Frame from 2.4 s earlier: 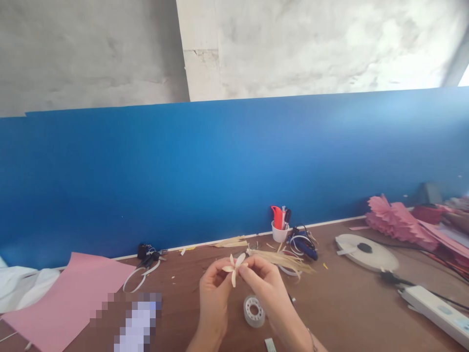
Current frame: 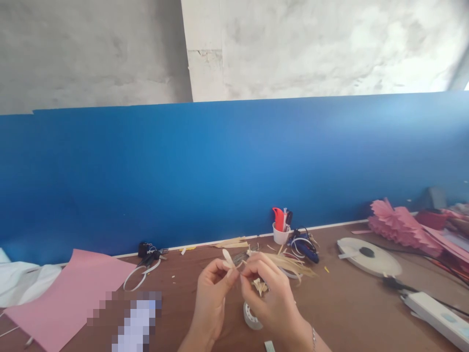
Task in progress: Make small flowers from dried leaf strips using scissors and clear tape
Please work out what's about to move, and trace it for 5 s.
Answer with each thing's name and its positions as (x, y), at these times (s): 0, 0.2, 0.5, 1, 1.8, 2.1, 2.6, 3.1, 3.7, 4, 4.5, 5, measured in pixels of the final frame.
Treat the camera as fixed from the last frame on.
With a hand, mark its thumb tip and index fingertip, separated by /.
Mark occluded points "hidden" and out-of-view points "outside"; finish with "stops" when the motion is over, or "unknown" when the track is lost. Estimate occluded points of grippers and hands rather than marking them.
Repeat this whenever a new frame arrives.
small pale dried-leaf flower: (232, 264) (230, 265) (228, 266) (221, 274) (228, 265) (230, 266) (234, 267) (239, 269) (245, 271) stops
left hand: (239, 270)/(231, 277) (240, 271)/(232, 277) (240, 274)/(233, 269) (229, 273)/(224, 278) (234, 271)/(229, 276) (237, 272)/(229, 277) (242, 274)/(237, 274) (247, 278)/(242, 272) (253, 282)/(246, 275) (253, 286)/(244, 278) stops
right hand: (247, 276)/(248, 288) (247, 276)/(249, 289) (246, 277)/(246, 289) (250, 278)/(251, 286) (246, 266)/(246, 273) (245, 268)/(246, 270) (251, 272)/(246, 279) (256, 275)/(250, 282) (255, 273)/(249, 280) (259, 274)/(252, 281) stops

